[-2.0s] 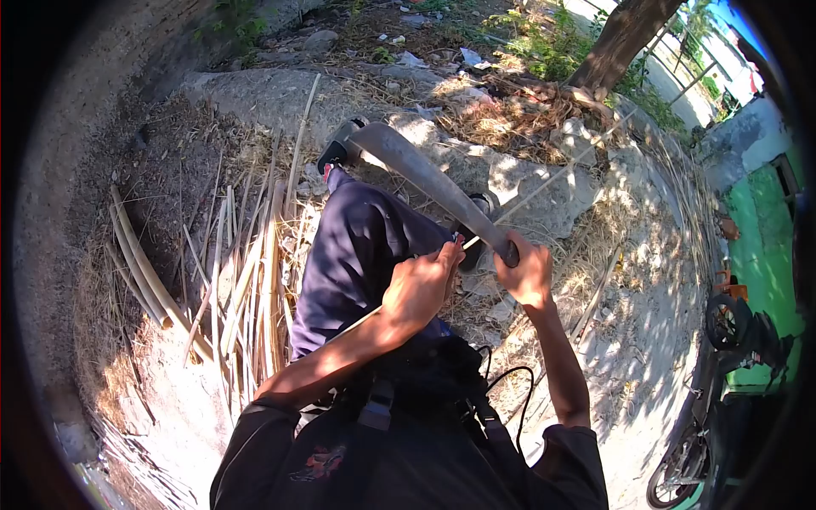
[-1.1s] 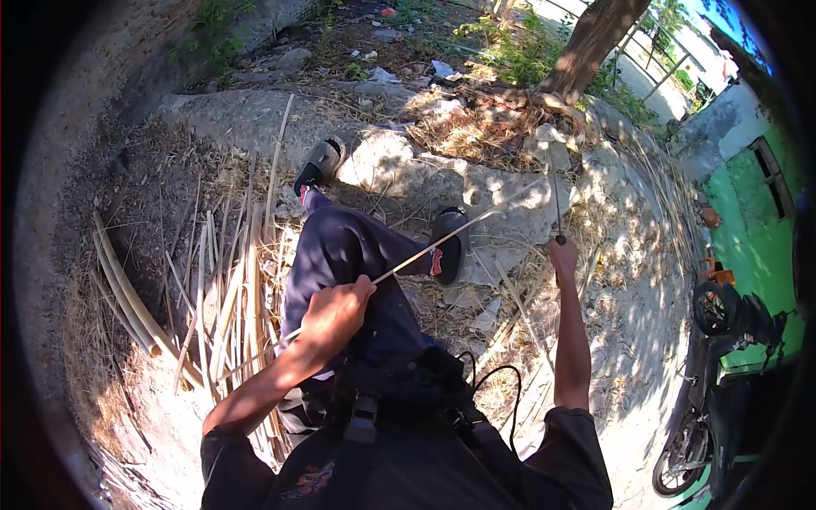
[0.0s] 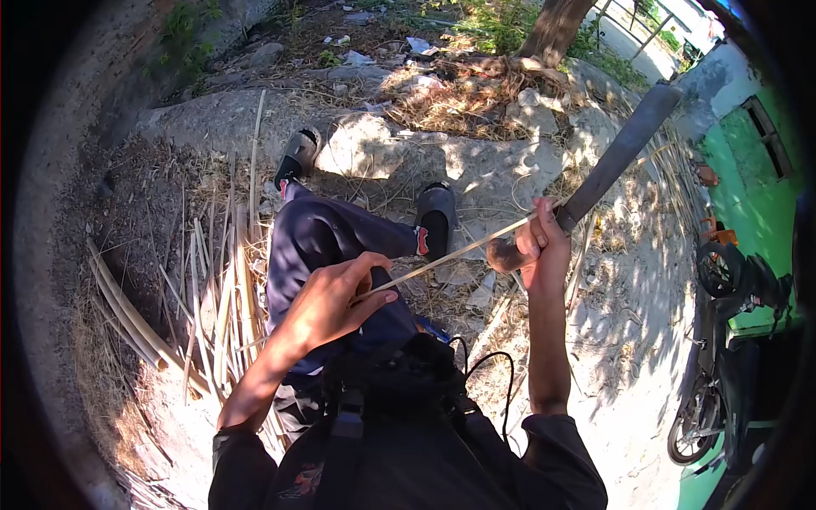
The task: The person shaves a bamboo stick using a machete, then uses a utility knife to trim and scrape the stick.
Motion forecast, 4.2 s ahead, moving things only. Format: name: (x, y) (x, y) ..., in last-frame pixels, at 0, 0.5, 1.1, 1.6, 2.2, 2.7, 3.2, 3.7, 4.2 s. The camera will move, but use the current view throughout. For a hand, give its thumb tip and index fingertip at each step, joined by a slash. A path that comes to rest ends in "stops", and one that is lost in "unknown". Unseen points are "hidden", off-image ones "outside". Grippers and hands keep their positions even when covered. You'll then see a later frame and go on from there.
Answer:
machete with wooden handle: (599, 178) (590, 163) (493, 322) (489, 301) (475, 264) (456, 238) (459, 262) (530, 203) (406, 146)
thin bamboo stick: (433, 264) (395, 224) (312, 171) (404, 165) (359, 115) (308, 131) (256, 184) (299, 256) (340, 271)
left hand: (390, 300)/(386, 265) (362, 261)/(364, 257) (268, 219)/(272, 224) (387, 169)/(384, 162) (345, 126)/(343, 121) (298, 143)/(304, 132) (249, 197)/(246, 191) (288, 289)/(301, 296) (322, 311)/(339, 299)
right hand: (548, 198)/(533, 199) (556, 194)/(545, 180) (481, 357)/(476, 357) (479, 334)/(485, 327) (486, 290)/(485, 280) (472, 252)/(481, 254) (473, 289)/(483, 293) (510, 263)/(513, 265) (393, 242)/(408, 233)

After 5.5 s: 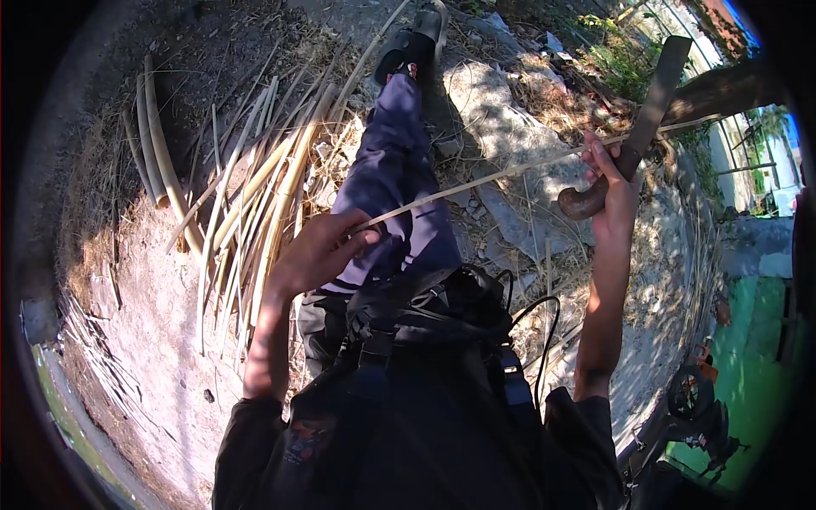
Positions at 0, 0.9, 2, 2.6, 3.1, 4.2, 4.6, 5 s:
machete with wooden handle: (640, 135) (414, 138) (429, 80) (441, 70) (540, 52) (385, 136) (375, 132) (385, 137)
thin bamboo stick: (491, 177) (491, 142) (480, 106) (466, 115) (464, 108) (511, 108) (498, 89) (513, 82)
left hand: (374, 238)/(370, 234) (421, 212)/(420, 229) (414, 202)/(408, 223) (401, 215)/(390, 237) (380, 216)/(373, 235) (459, 166)/(457, 204) (445, 171)/(440, 196) (424, 196)/(424, 196)
right hand: (596, 146)/(610, 151) (489, 193)/(509, 169) (485, 154)/(503, 131) (493, 134)/(510, 117) (494, 85)/(506, 100) (485, 178)/(501, 156) (468, 170)/(487, 156) (474, 171)/(488, 139)

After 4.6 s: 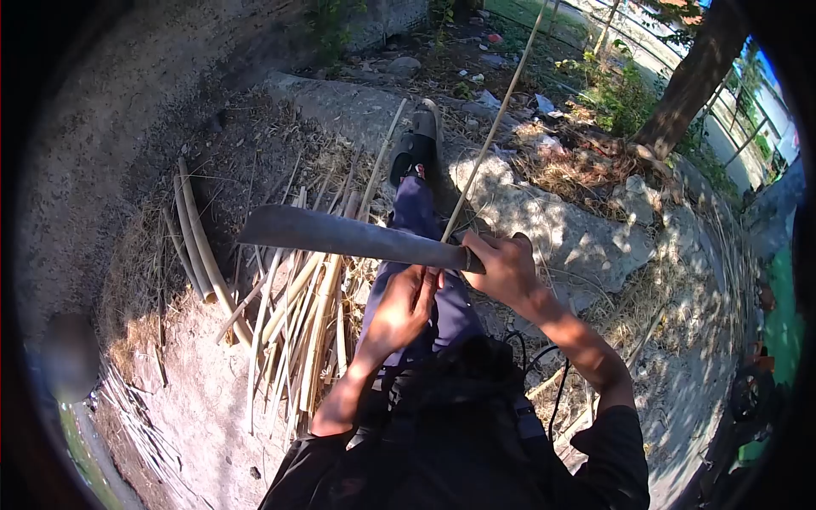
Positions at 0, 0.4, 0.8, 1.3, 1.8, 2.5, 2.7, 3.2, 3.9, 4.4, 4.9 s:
machete with wooden handle: (385, 244) (394, 245) (400, 237) (479, 111) (529, 107) (385, 232) (383, 239) (377, 237) (386, 181) (366, 272) (355, 270)
thin bamboo stick: (464, 194) (478, 182) (472, 188) (464, 197) (475, 198) (466, 191) (465, 192) (459, 191) (467, 155) (442, 189) (415, 200)
left hand: (436, 265)/(438, 284) (428, 286)/(428, 286) (422, 288)/(418, 288) (406, 285)/(404, 292) (427, 268)/(427, 284) (430, 273)/(428, 264) (431, 268)/(433, 272) (418, 284)/(416, 269) (413, 275)/(418, 286) (406, 280)/(411, 294) (393, 278)/(402, 297)
right hand: (459, 260)/(470, 246) (467, 259)/(472, 232) (467, 249)/(471, 228) (462, 193)/(485, 207) (482, 180)/(507, 194) (468, 261)/(467, 238) (470, 261)/(467, 235) (465, 260)/(461, 236) (476, 219)/(473, 200) (446, 272)/(437, 240) (437, 264)/(426, 243)

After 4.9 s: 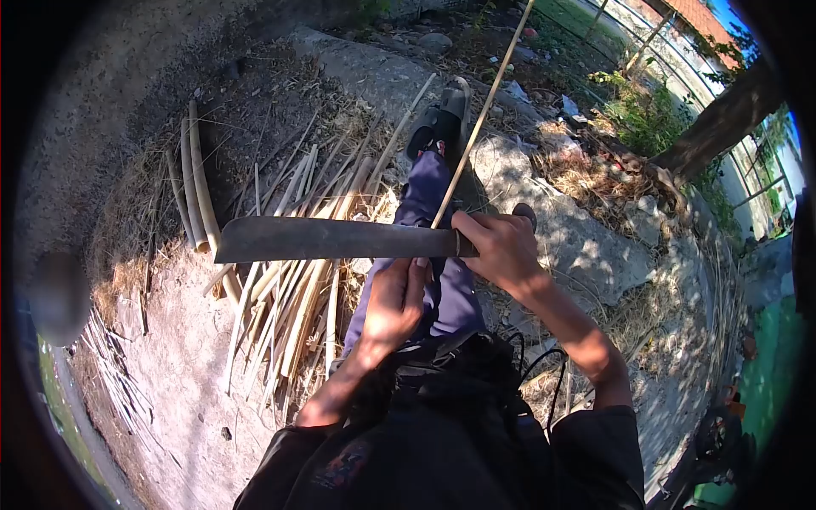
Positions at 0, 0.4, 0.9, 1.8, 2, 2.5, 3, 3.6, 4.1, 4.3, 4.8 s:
machete with wooden handle: (376, 240) (361, 225) (381, 206) (482, 149) (472, 144) (478, 109) (562, 103) (564, 82) (530, 93) (519, 92) (554, 75)
thin bamboo stick: (456, 176) (439, 173) (457, 173) (469, 242) (467, 245) (458, 227) (441, 184) (448, 205) (442, 218) (446, 218) (444, 199)
left hand: (419, 256)/(424, 277) (406, 243)/(410, 263) (412, 256)/(411, 277) (429, 299)/(425, 310) (428, 299)/(425, 310) (414, 299)/(409, 301) (376, 285)/(376, 294) (431, 252)/(416, 227) (423, 240)/(422, 234) (423, 253)/(424, 245) (367, 291)/(365, 288)
right hand: (464, 248)/(459, 224) (453, 234)/(444, 207) (469, 227)/(458, 200) (521, 213)/(527, 205) (523, 212)/(530, 207) (530, 187)/(532, 171) (540, 157)/(547, 167) (505, 154)/(525, 162) (493, 170)/(512, 174) (481, 178)/(505, 184) (509, 138)/(530, 145)

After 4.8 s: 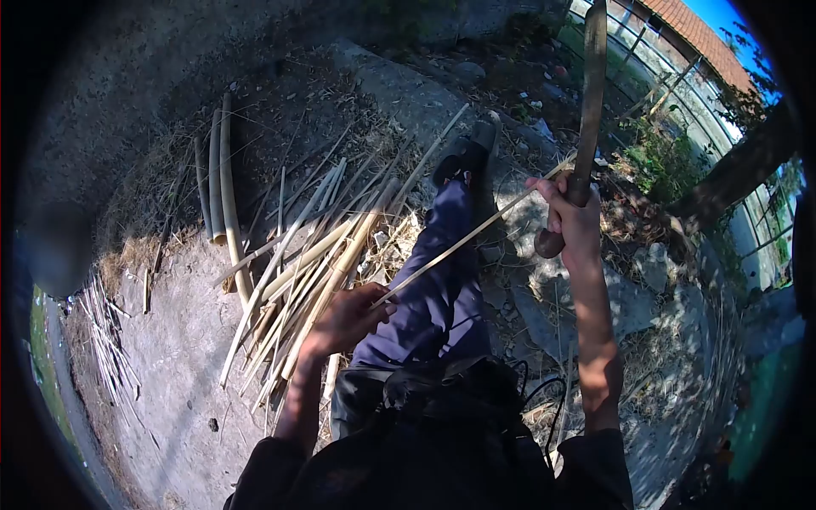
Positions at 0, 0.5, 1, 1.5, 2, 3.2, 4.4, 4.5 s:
machete with wooden handle: (589, 127) (479, 150) (401, 242) (414, 198) (396, 231) (505, 117) (616, 128) (608, 121)
thin bamboo stick: (478, 229) (476, 192) (505, 194) (482, 182) (477, 180) (456, 196) (546, 188) (547, 182)
left hand: (393, 306)/(390, 303) (426, 266)/(434, 292) (443, 279)/(443, 287) (437, 270)/(434, 287) (435, 266)/(436, 293) (396, 293)/(398, 317) (473, 269)/(472, 254) (493, 263)/(492, 251)
right hand: (543, 181)/(560, 189) (510, 227)/(527, 230) (473, 273)/(482, 249) (475, 246)/(489, 231) (468, 260)/(473, 241) (472, 178)/(486, 192) (541, 204)/(561, 219) (535, 206)/(556, 219)

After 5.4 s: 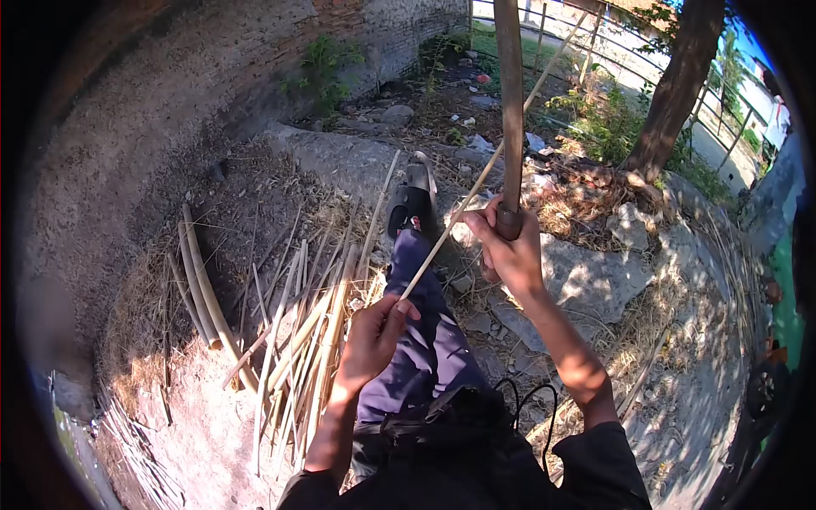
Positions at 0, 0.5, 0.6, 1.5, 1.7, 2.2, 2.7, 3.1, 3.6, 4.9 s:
machete with wooden handle: (513, 127) (389, 289) (389, 292) (381, 288) (388, 260) (377, 271) (383, 255) (402, 232) (444, 195) (485, 180)
thin bamboo stick: (465, 204) (495, 221) (483, 223) (476, 229) (469, 219) (439, 237) (425, 249) (399, 273) (423, 285) (424, 280)
left hand: (405, 303)/(414, 318) (442, 312)/(443, 319) (441, 313)/(444, 318) (435, 313)/(436, 335) (427, 326)/(425, 343) (402, 342)/(407, 357) (397, 355)/(400, 371) (377, 372)/(382, 385) (380, 373)/(382, 378) (401, 337)/(409, 350)
right hand: (471, 218)/(491, 227) (475, 302)/(464, 277) (475, 305)/(467, 283) (465, 300)/(461, 284) (464, 287)/(462, 271) (456, 292)/(451, 276) (452, 284)/(448, 269) (456, 268)/(458, 261) (439, 256)/(455, 266) (454, 234)/(473, 238)

